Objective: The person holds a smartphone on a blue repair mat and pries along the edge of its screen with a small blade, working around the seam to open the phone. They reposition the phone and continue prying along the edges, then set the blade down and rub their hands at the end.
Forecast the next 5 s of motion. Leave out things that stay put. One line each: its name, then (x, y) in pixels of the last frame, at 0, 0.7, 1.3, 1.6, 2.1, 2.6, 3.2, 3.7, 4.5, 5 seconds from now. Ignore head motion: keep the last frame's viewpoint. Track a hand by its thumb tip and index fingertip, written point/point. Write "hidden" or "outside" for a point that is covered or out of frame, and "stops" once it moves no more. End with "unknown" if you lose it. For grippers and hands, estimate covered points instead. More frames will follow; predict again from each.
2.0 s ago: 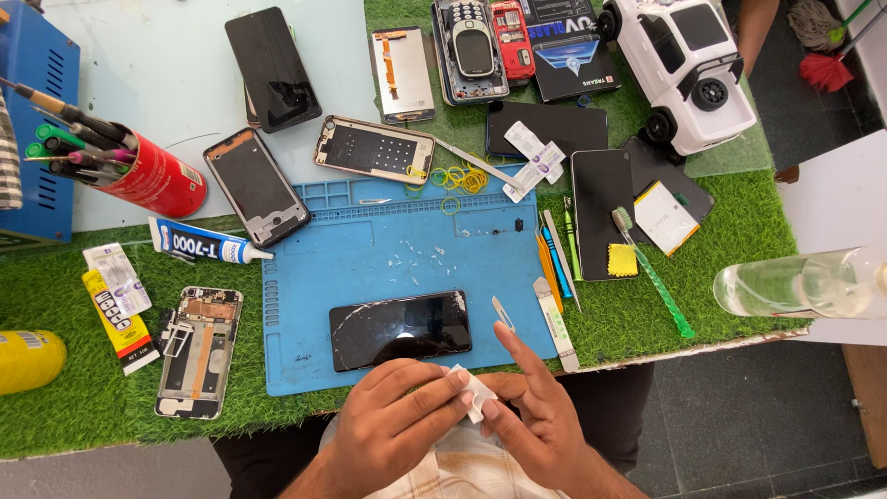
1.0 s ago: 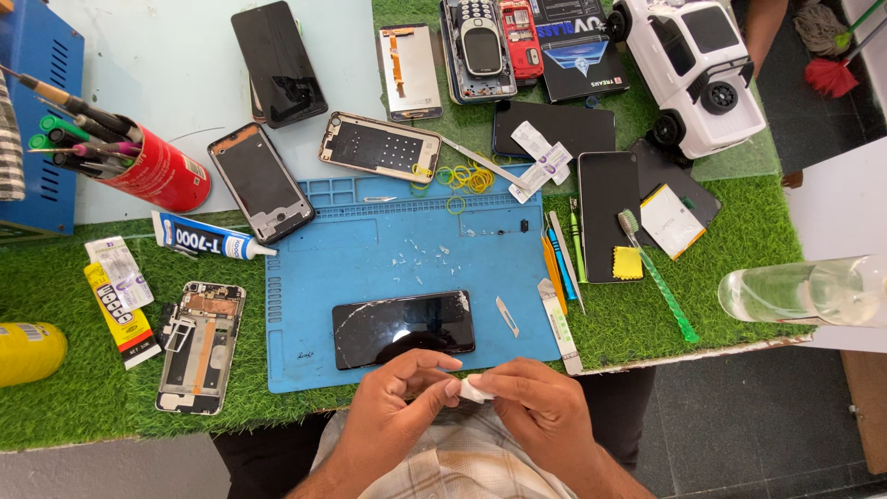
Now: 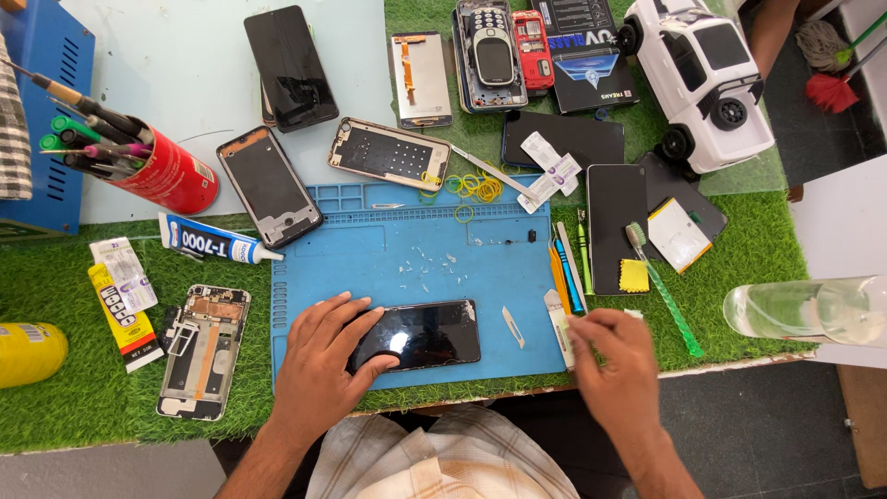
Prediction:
small scalpel blade: (513, 327) (516, 327) (483, 302) (483, 302) (484, 301) (481, 304) (492, 315) (488, 317) stops
left hand: (395, 364)/(374, 314) (444, 377)/(417, 310) (447, 373)/(421, 309) stops
right hand: (568, 333)/(568, 318) (522, 331)/(530, 325) (495, 304)/(494, 298) (495, 308)/(486, 300) (495, 302)/(486, 300) (493, 307)/(486, 301) (503, 324)/(504, 312) (503, 324)/(497, 312) (504, 318)/(488, 314) (493, 326)/(488, 319)

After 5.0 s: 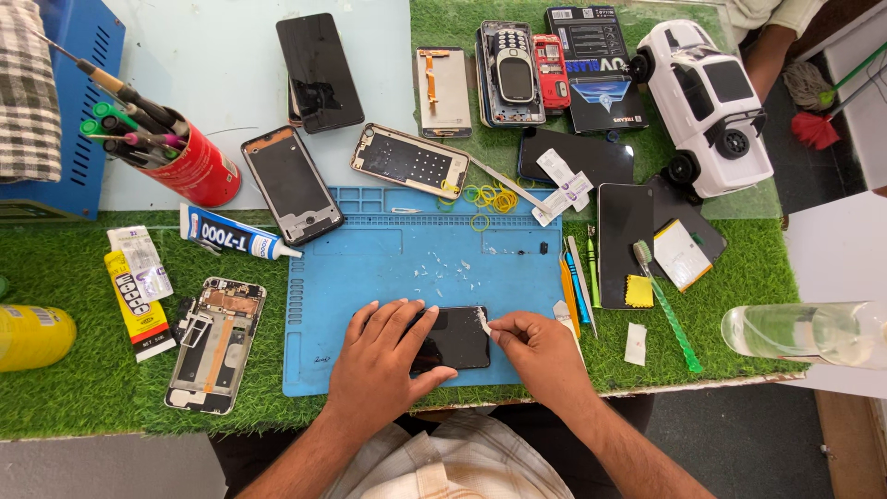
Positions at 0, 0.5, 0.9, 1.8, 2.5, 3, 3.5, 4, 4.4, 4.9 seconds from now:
small scalpel blade: (488, 328) (491, 330) (488, 325) (476, 322) (485, 327) (479, 326) (489, 320) (492, 323) (481, 322) (521, 319)
left hand: (451, 374)/(429, 312) (452, 374)/(429, 312) (430, 349)/(429, 321) (463, 319)/(459, 314) (460, 318)/(455, 317) (443, 374)/(418, 310) (433, 387)/(408, 312) stops
right hand: (496, 335)/(491, 329) (497, 334)/(496, 332) (497, 333)/(495, 331) (477, 346)/(477, 336) (491, 338)/(489, 328) (489, 327)/(490, 324) (497, 316)/(502, 317) (499, 320)/(504, 320) (487, 315)/(486, 316) (528, 320)/(534, 318)

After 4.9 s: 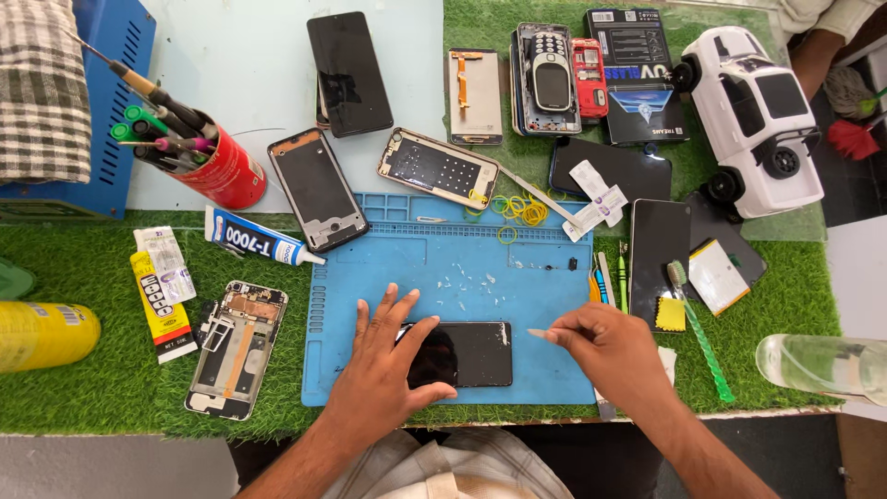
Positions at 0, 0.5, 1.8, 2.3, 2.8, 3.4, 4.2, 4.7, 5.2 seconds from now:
small scalpel blade: (542, 334) (516, 330) (522, 328) (520, 331) (542, 335) (573, 351) (536, 386) (528, 367) (526, 342)
left hand: (454, 400)/(432, 321) (455, 401)/(433, 322) (461, 396)/(438, 319) (461, 394)/(438, 318) (458, 398)/(439, 316) (567, 482)/(555, 379) (423, 383)/(396, 310) (430, 397)/(404, 319) (434, 400)/(410, 319)
right hand: (550, 335)/(556, 334) (524, 328)/(534, 330) (523, 325)/(531, 324) (524, 333)/(533, 339) (552, 337)/(549, 350) (585, 354)/(573, 355) (550, 383)/(545, 381) (542, 373)/(541, 369) (540, 346)/(537, 338)

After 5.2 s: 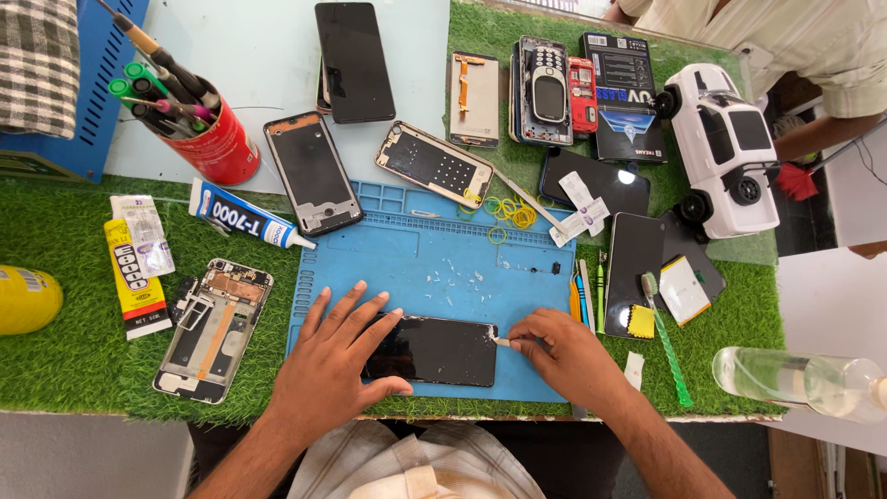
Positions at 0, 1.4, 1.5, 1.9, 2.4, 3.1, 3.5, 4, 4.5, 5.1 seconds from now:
black smartphone with cracked screen: (428, 351) (427, 353) (427, 353) (427, 352) (427, 353) (426, 354) (418, 354) (412, 354) stops
left hand: (412, 393)/(394, 313) (407, 393)/(389, 318) (406, 393)/(389, 318) (407, 392)/(388, 317) (408, 393)/(388, 318) (399, 362)/(395, 333) (487, 359)/(469, 335) (466, 343)/(460, 335) (461, 338)/(458, 333) (455, 330)/(453, 327)
right hand: (515, 347)/(513, 339) (500, 357)/(496, 356) (507, 358)/(502, 357) (502, 343)/(499, 341) (506, 328)/(500, 327) (510, 343)/(506, 339) (502, 341)/(499, 334) (495, 342)/(492, 337) stops

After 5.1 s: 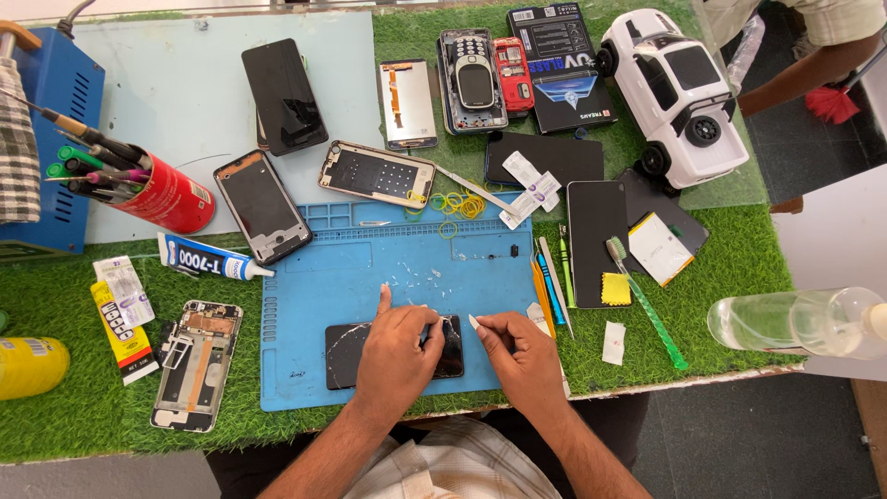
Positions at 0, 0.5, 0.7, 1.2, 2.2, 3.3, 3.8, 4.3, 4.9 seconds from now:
black smartphone with cracked screen: (394, 352) (396, 350) (396, 350) (403, 350) stops
small scalpel blade: (475, 324) (475, 324) (474, 325) (472, 316) (485, 326) (471, 325) (484, 326) (486, 325) (495, 310)
left hand: (438, 323)/(435, 320) (389, 290)/(395, 282) (392, 306)/(381, 302) (399, 392)/(375, 320) (408, 394)/(384, 324) (407, 394)/(383, 324) (418, 402)/(385, 318) (448, 389)/(418, 317) (447, 389)/(417, 316)
right hand: (481, 330)/(479, 324) (482, 331)/(480, 325) (480, 332)/(478, 326) (479, 323)/(478, 315) (493, 338)/(496, 327) (470, 340)/(471, 322) (494, 328)/(494, 317) (498, 331)/(497, 323) (505, 319)/(501, 322)

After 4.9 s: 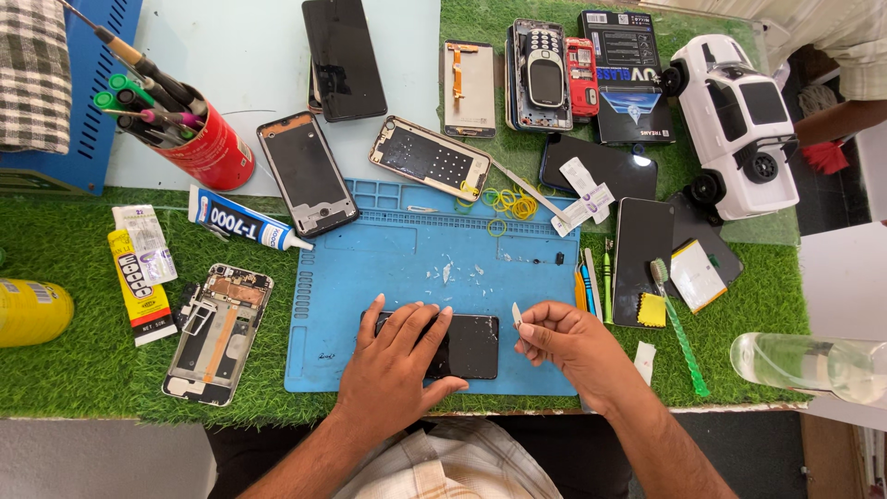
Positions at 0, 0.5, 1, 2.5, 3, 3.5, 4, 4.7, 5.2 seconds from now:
small scalpel blade: (517, 316) (504, 335) (507, 326) (504, 328) stops
right hand: (526, 326)/(521, 329) (514, 345)/(512, 339) (517, 336)/(510, 325) (520, 341)/(508, 322) (506, 336)/(494, 326) (523, 355)/(496, 331) (506, 334)/(494, 325) (512, 336)/(511, 329) (509, 335)/(509, 330)

